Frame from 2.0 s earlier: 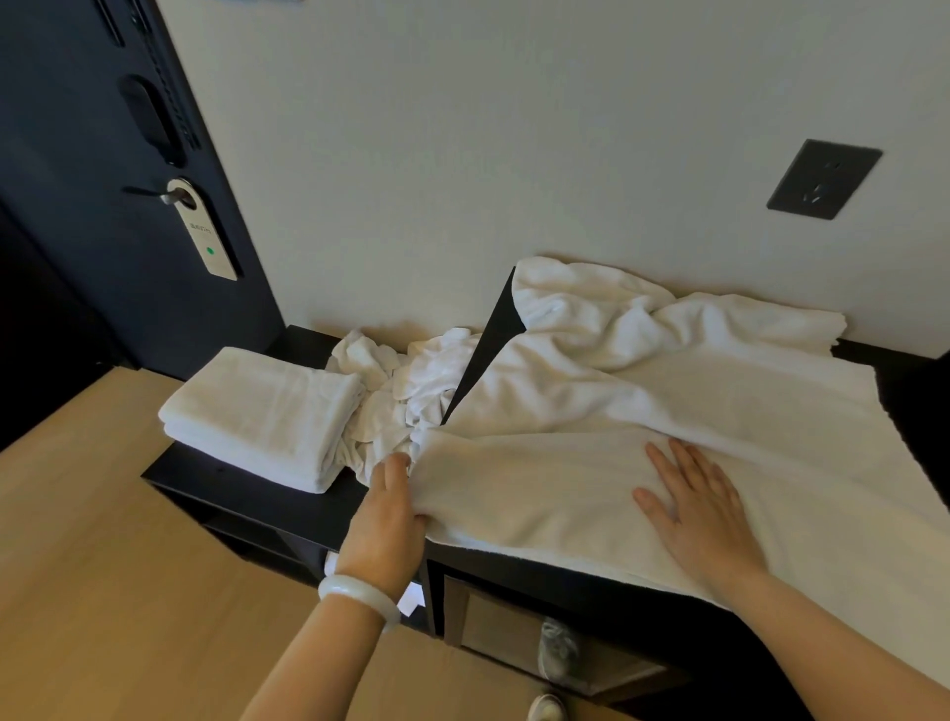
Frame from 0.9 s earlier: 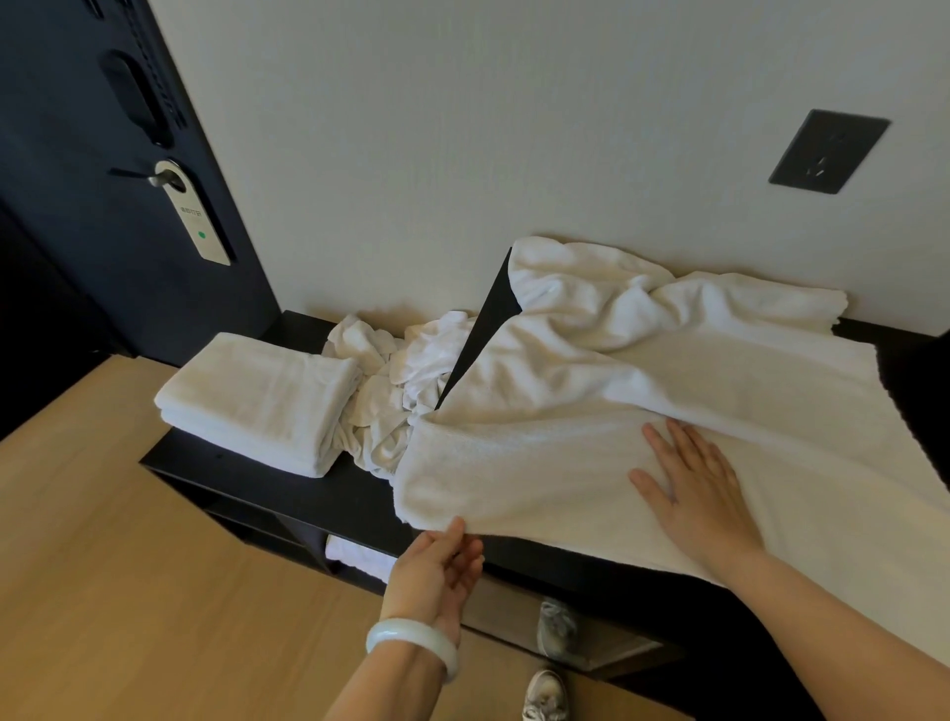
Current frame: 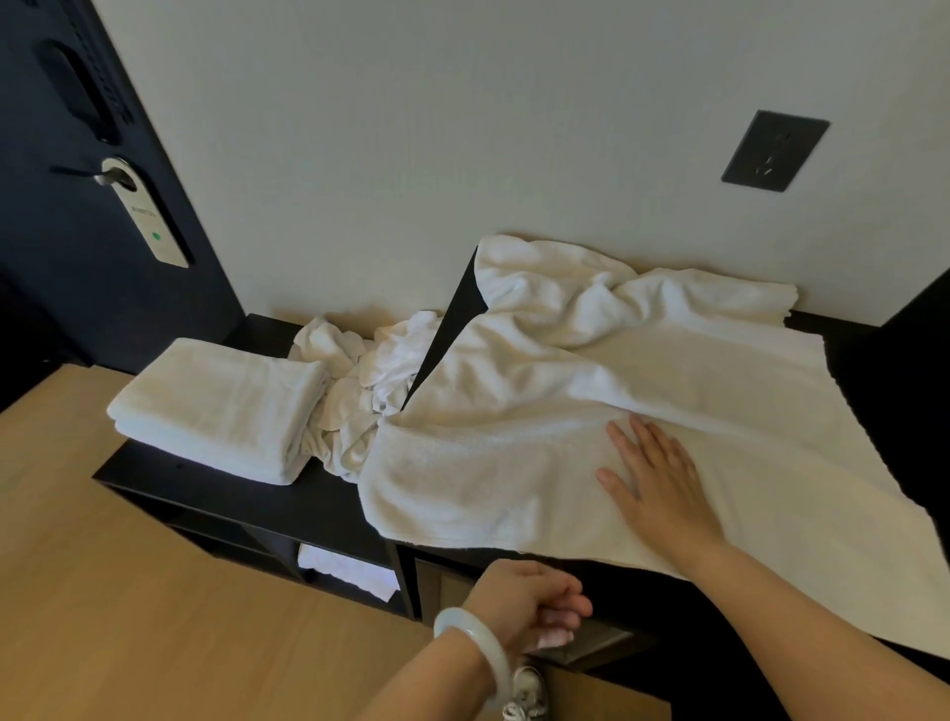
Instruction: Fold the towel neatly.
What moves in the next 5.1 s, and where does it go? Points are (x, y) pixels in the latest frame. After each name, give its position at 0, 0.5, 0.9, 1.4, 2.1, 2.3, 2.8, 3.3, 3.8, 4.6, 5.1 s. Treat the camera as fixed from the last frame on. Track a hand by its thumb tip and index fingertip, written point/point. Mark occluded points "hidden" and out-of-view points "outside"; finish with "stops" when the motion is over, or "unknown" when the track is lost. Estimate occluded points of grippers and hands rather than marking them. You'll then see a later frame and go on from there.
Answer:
large white towel: (638, 416) (636, 416) (628, 420) (632, 424) (639, 429) (624, 432) (622, 433) (619, 440) (595, 415) (617, 417) (618, 435)
left hand: (574, 578)/(584, 592) (406, 428)/(387, 437) (383, 436)/(369, 469) (429, 371)/(408, 398) (477, 369)/(483, 379) (425, 355)/(414, 354) (394, 368)/(391, 371) (555, 412)/(545, 371) (660, 432)/(639, 415) (655, 430)/(647, 439) (647, 430)/(636, 418)
right hand: (607, 471)/(613, 421) (607, 469)/(615, 422) (607, 477)/(613, 431) (630, 426)/(630, 422) (622, 421)/(628, 399) (623, 419)/(628, 394) (619, 419)/(633, 384) (620, 417)/(630, 383) (855, 467)/(847, 442) (884, 482)/(884, 475) (919, 493)/(924, 495)

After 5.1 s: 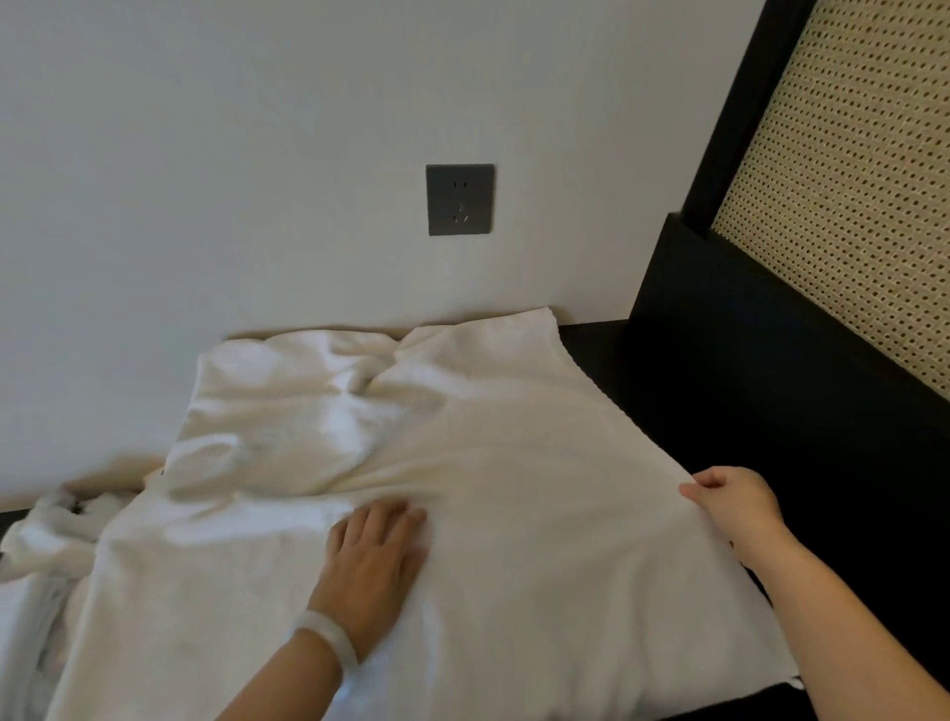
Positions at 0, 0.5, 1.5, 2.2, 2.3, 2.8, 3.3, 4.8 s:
large white towel: (423, 528) (449, 522) (403, 462) (419, 512) (420, 517) (420, 462) (400, 435) (373, 426)
left hand: (418, 542)/(415, 522) (464, 567)/(451, 519) (260, 520)/(245, 507) (263, 581)/(246, 549) (268, 588)/(253, 558) (247, 460)/(225, 434) (248, 366)/(240, 379) (186, 358)/(196, 349)
right hand: (682, 491)/(686, 489) (492, 510)/(485, 474) (395, 473)/(402, 451) (417, 551)/(428, 507) (414, 567)/(427, 518) (391, 482)/(395, 460) (421, 360)/(419, 355) (385, 322)/(396, 296)

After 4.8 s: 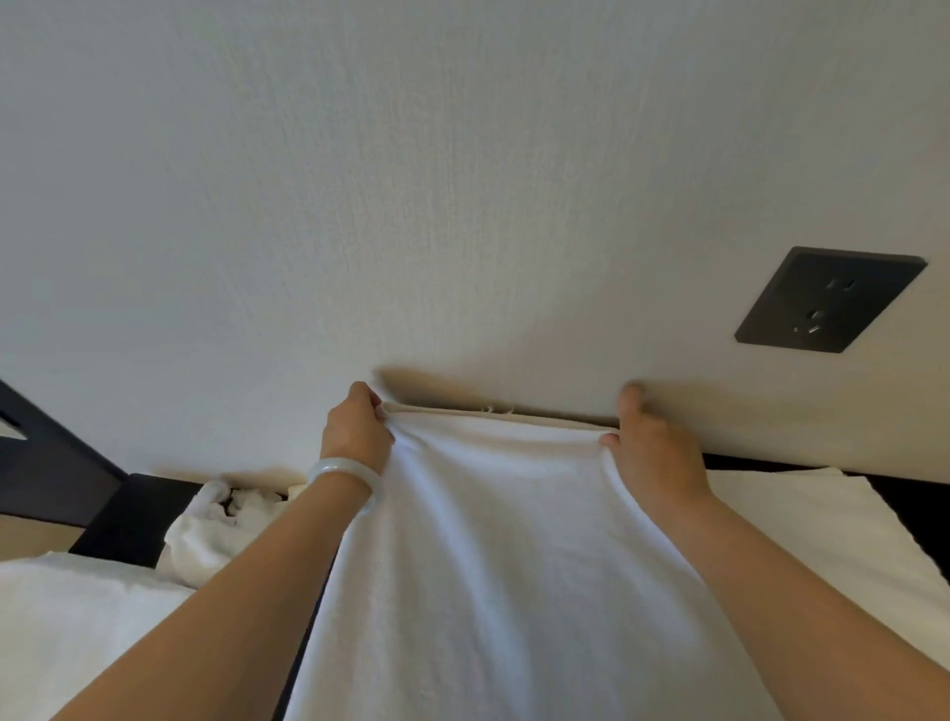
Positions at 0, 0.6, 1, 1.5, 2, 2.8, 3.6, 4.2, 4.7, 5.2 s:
large white towel: (579, 587) (602, 592) (639, 664) outside (628, 653) (641, 633) (652, 625) (647, 619) (639, 614) (639, 612)
left hand: (365, 426)/(377, 416) (475, 495)/(464, 441) (588, 616)/(564, 577) (549, 691)/(534, 620) (642, 593)/(620, 565) (631, 526)/(608, 485) (623, 530)/(590, 478) (614, 457)/(611, 461) (660, 481)/(647, 459) (670, 485)/(649, 466)
right hand: (607, 424)/(627, 388) (580, 497)/(586, 459) (783, 592)/(796, 543) outside/(813, 650) (912, 618)/(940, 595) (863, 572)/(876, 563) (922, 528)/(923, 521) (927, 496)/(918, 497) (915, 504)/(936, 489) (828, 510)/(847, 471)

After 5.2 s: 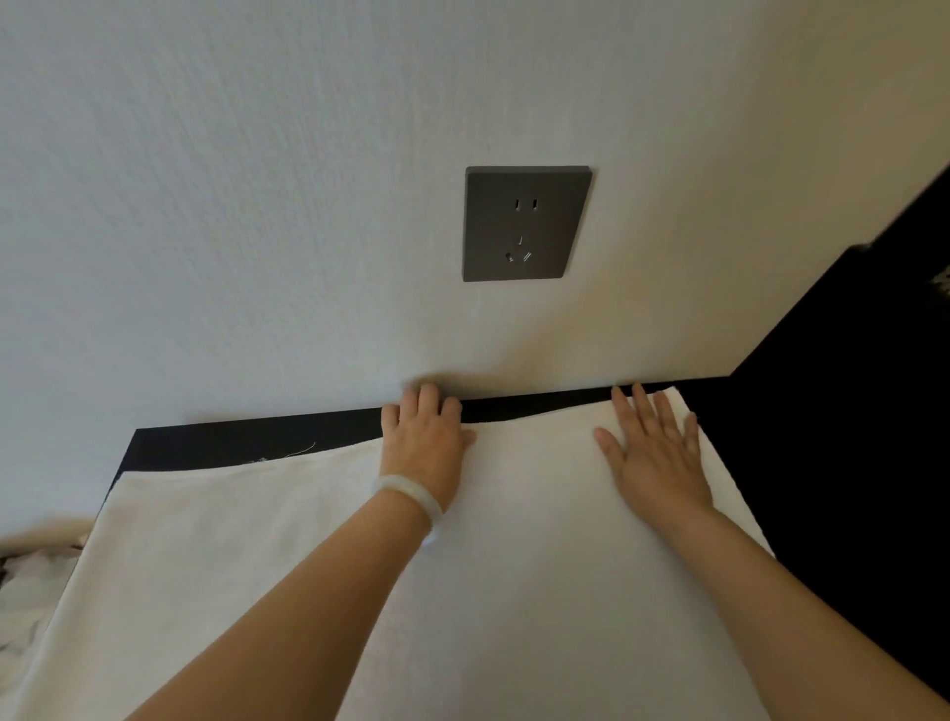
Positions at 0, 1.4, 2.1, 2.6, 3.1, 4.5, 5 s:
large white towel: (445, 572) (446, 618) (446, 683) (449, 717) outside (417, 573) (416, 562)
left hand: (466, 438)/(446, 423) (324, 495)/(296, 442) (399, 643)/(400, 540) (341, 654)/(346, 555) outside/(202, 634) (344, 506)/(357, 446) (366, 516)/(360, 471)
right hand: (603, 427)/(621, 386) (455, 468)/(483, 418) (565, 578)/(577, 511) (444, 651)/(459, 580) (325, 681)/(354, 609) (341, 555)/(361, 495) (587, 452)/(604, 407)

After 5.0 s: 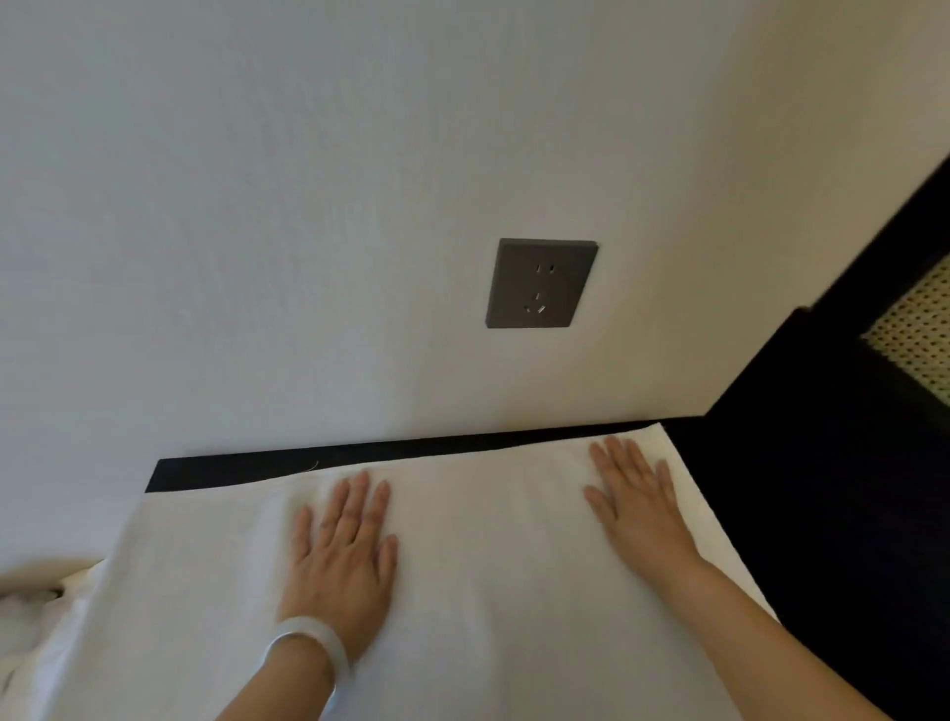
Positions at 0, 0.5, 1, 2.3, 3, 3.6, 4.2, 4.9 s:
large white towel: (430, 587) (445, 616) (462, 646) outside outside outside outside (479, 718)
left hand: (384, 542)/(375, 500) (389, 535)/(378, 479) (379, 631)/(367, 572) outside/(216, 688) (264, 720)/(235, 638) outside/(167, 685) outside/(234, 665) outside
right hand: (587, 481)/(598, 440) (502, 589)/(497, 525) (500, 647)/(501, 584) (602, 702)/(621, 625) (518, 645)/(536, 570) (535, 682)/(564, 608) (519, 694)/(544, 606) outside/(575, 660)

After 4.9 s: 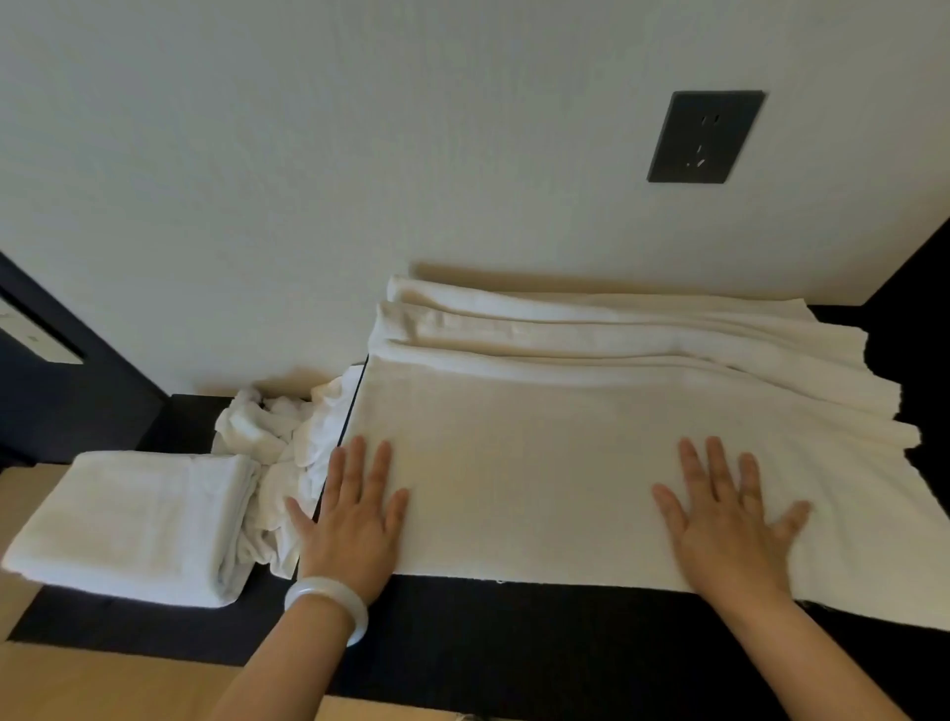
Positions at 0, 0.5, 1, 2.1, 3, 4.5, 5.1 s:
large white towel: (616, 446) (594, 439) (593, 447) (631, 502) (601, 493) (570, 411) (558, 401)
left hand: (401, 487)/(380, 438) (663, 491)/(652, 437) (652, 496)/(637, 438) (379, 589)/(382, 594) (371, 527)/(378, 526) (379, 334)/(379, 347) (381, 323)/(379, 344)
right hand: (667, 486)/(693, 438) (684, 496)/(713, 449) (844, 523)/(888, 484) (880, 616)/(845, 615) (767, 502)/(732, 508) (666, 329)/(665, 328) (547, 362)/(557, 341)

